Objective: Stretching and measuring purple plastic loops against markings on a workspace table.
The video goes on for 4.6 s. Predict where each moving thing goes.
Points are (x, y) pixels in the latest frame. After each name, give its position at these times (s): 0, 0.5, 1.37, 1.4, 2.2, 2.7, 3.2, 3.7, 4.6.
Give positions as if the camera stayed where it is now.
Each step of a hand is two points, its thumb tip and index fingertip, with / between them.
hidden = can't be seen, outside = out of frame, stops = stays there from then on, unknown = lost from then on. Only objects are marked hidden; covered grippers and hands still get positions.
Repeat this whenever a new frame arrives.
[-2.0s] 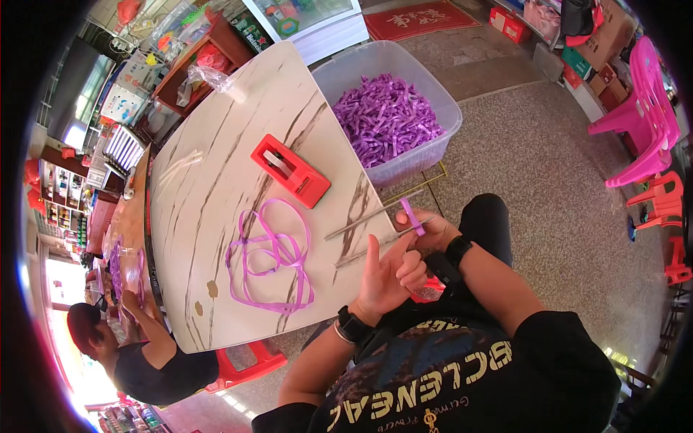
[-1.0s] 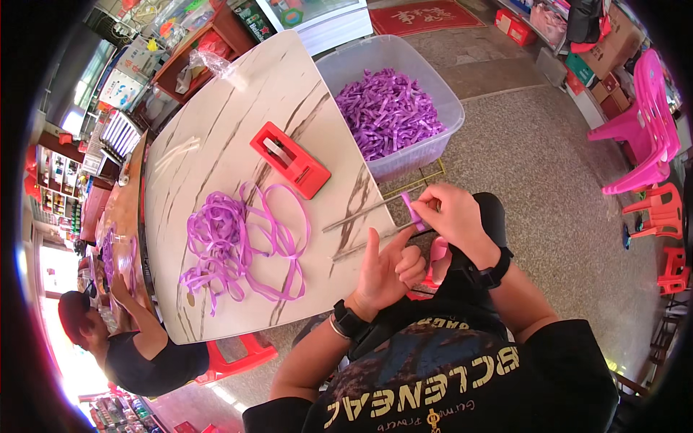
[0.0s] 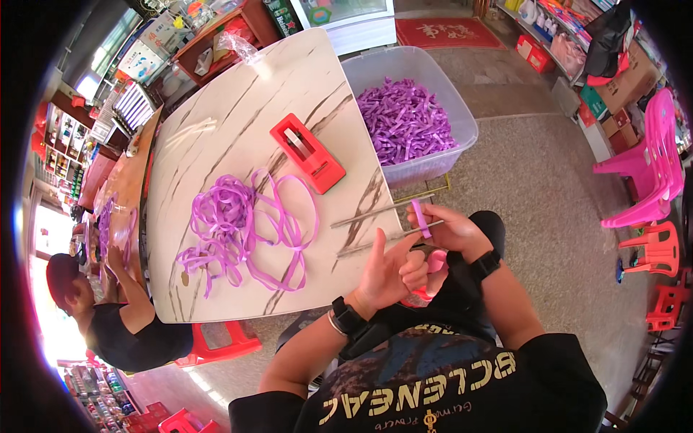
small folded purple ribbon bundle: (421, 219) (446, 211) (409, 242) (407, 240) (417, 248) hidden hidden hidden hidden
right hand: (425, 204)/(410, 211) (443, 197)/(440, 209) (421, 247)/(415, 260) (420, 242)/(413, 255) (429, 243)/(431, 252) (450, 138)/(437, 130) (454, 264)/(442, 264) (444, 103)/(442, 108) (435, 103)/(435, 101)

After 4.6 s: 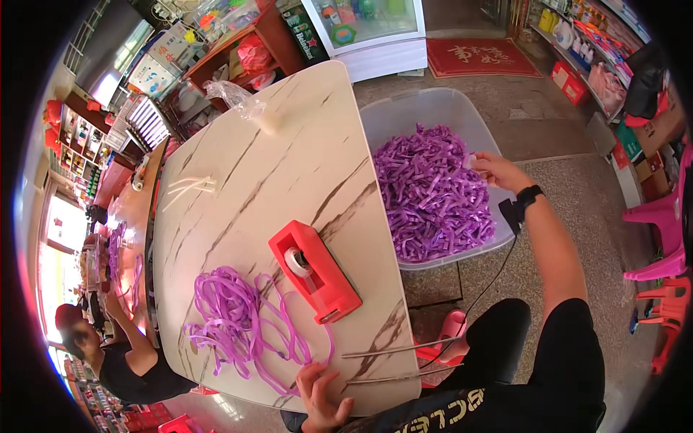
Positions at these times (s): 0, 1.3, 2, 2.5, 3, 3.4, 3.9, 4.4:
small clear tape roll: (470, 161) (433, 354) (422, 315) (364, 126) (333, 110) (325, 118) stops
small folded purple ribbon bundle: hidden (426, 368) (408, 351) (355, 343) (314, 328) (337, 344) (423, 390) hidden
left hand: (356, 398)/(333, 376) (430, 376)/(416, 355) (405, 369)/(401, 364) (351, 352)/(355, 350) (291, 329)/(308, 315) (315, 348)/(328, 324) (402, 397)/(415, 365) (312, 374)/(309, 363)
right hand: (474, 170)/(474, 165) (434, 374)/(413, 332) (423, 342)/(406, 293) (366, 143)/(361, 124) (331, 123)/(336, 108) (337, 272)/(319, 246) (430, 389)/(427, 381) (486, 282)/(478, 257)

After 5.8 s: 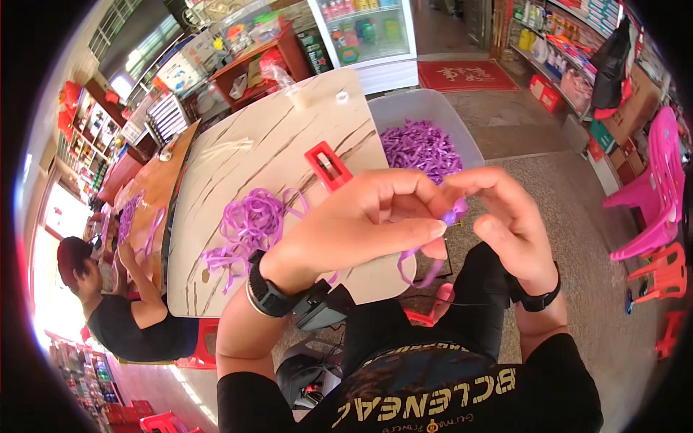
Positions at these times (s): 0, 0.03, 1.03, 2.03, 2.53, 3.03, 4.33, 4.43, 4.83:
purple ribbon loop: (446, 225) (455, 234) (466, 230) (458, 232) (457, 249) (467, 241) (436, 282) (438, 279) (444, 277)
left hand: (435, 229)/(440, 218) (442, 230)/(447, 221) (451, 219)/(454, 225) (390, 196)/(395, 211) (391, 248)/(387, 259) (389, 250)/(388, 251) (421, 285)/(424, 280) (423, 287)/(426, 280) (410, 281)/(421, 276)
right hand: (475, 219)/(461, 179) (475, 222)/(461, 185) (490, 223)/(486, 207) (502, 283)/(503, 278) (522, 265)/(522, 249) (518, 257)/(538, 227) (456, 267)/(454, 264) (457, 265)/(458, 263) (458, 256)/(449, 286)

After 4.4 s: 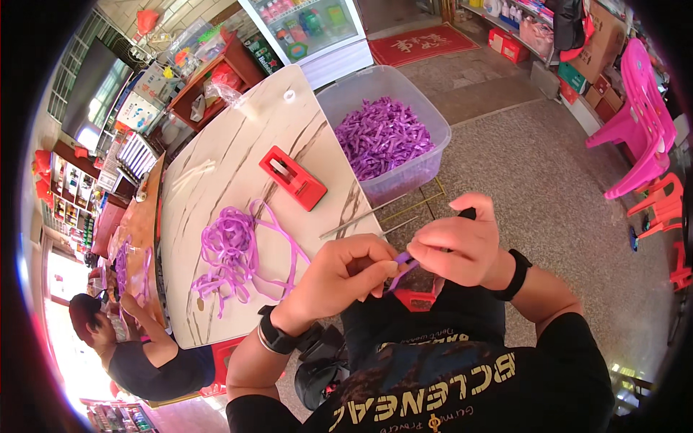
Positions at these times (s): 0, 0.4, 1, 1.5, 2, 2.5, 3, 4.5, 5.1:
purple ribbon loop: (405, 266) (412, 263) (408, 259) (407, 259) (404, 254) (402, 267) (419, 285) (399, 209) (409, 233)
left hand: (389, 278)/(391, 271) (376, 274)/(384, 268) (393, 269)/(399, 271) (389, 261)/(395, 254) (386, 249)/(392, 261) (388, 261)/(389, 273) (409, 274)/(412, 285) (391, 200)/(387, 197) (393, 200)/(384, 194)
right hand: (422, 249)/(418, 247) (418, 240)/(417, 272) (419, 260)/(418, 256) (417, 241)/(416, 267) (414, 243)/(408, 238) (410, 258)/(410, 264) (432, 282)/(435, 279) (404, 215)/(403, 215) (426, 268)/(425, 268)

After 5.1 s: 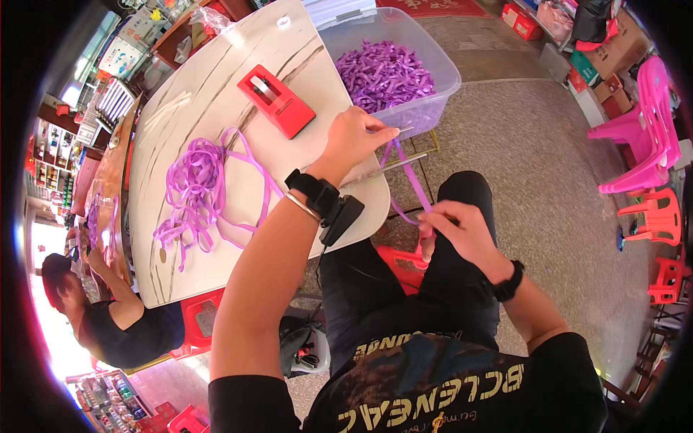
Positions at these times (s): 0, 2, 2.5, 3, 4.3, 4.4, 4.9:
purple ribbon loop: (410, 176) (419, 110) (384, 117) (405, 167) (401, 137) (395, 130) (393, 146)
left hand: (394, 136)/(383, 130) (391, 136)/(386, 137) (379, 128)/(377, 134) (393, 141)/(391, 139) (398, 151)/(385, 137) (388, 137)/(378, 132) (385, 135)/(381, 121)
right hand: (429, 219)/(425, 220) (461, 27)/(411, 17) (360, 59)/(349, 64) (400, 144)/(399, 151) (406, 106)/(386, 112) (393, 89)/(377, 97) (386, 112)/(378, 121)

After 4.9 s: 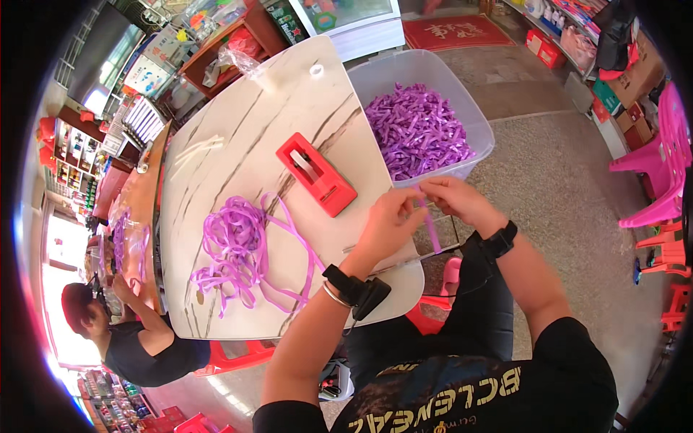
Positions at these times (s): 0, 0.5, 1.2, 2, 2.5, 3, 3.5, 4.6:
purple ribbon loop: (429, 222) (430, 237) (432, 233) (433, 235) (432, 240) (439, 250) (431, 231) (438, 246)
left hand: (423, 214)/(419, 199) (426, 233)/(421, 219) (430, 232)/(420, 219) (408, 260)/(431, 259) (396, 249)/(440, 255) (400, 251)/(443, 260) (395, 249)/(443, 258) (390, 252)/(445, 256)
right hand: (424, 185)/(416, 192) (440, 256)/(435, 254) (438, 252)/(440, 254) (439, 253)/(441, 260) (450, 244)/(457, 267) (322, 177)/(331, 178) (345, 203)/(351, 205) (435, 237)/(443, 232)

